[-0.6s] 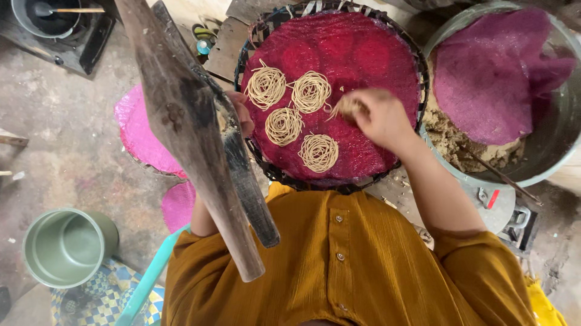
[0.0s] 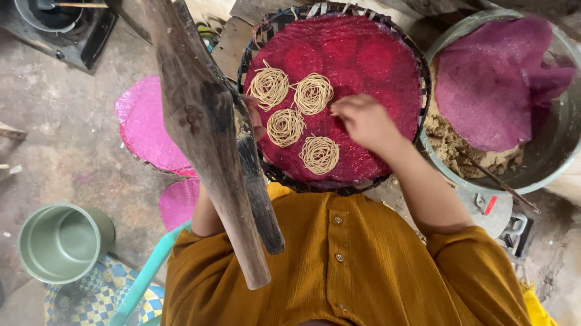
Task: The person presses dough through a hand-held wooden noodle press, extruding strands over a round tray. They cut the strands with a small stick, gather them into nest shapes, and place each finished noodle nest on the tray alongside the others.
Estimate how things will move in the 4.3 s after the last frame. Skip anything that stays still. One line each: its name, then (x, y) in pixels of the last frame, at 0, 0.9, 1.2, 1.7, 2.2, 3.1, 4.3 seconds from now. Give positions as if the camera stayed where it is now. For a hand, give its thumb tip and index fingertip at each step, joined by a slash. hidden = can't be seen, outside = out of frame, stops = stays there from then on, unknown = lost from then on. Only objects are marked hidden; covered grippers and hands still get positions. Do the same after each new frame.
light wooden press handle with plunger: (198, 129) (427, 86) (411, 90) (399, 86) (385, 90) (397, 95) (395, 140)
dark wooden press base with metal cylinder: (243, 143) (383, 98) (379, 101) (370, 94) (348, 92) (363, 88) (360, 123)
left hand: (243, 111)/(248, 97) (344, 43)/(381, 23) outside outside outside/(303, 2) outside/(334, 0) (333, 24)/(323, 54)
right hand: (345, 116)/(335, 111) (452, 143)/(391, 130) (457, 127)/(408, 135) (450, 137)/(430, 147) (436, 147)/(428, 147) (436, 146)/(419, 144) (436, 191)/(439, 169)

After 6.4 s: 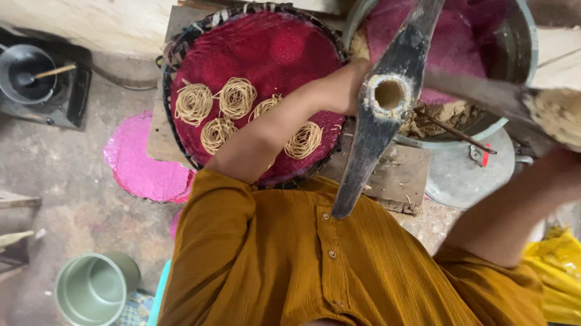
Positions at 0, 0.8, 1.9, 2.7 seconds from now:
dark wooden press base with metal cylinder: (389, 95) (346, 98) (348, 105) (346, 106)
thin brown wooden stick: (454, 132) (450, 118) (465, 125) (432, 133)
left hand: (384, 113)/(394, 87) (364, 121)/(374, 86) (363, 125)/(365, 85) (360, 125)/(364, 89)

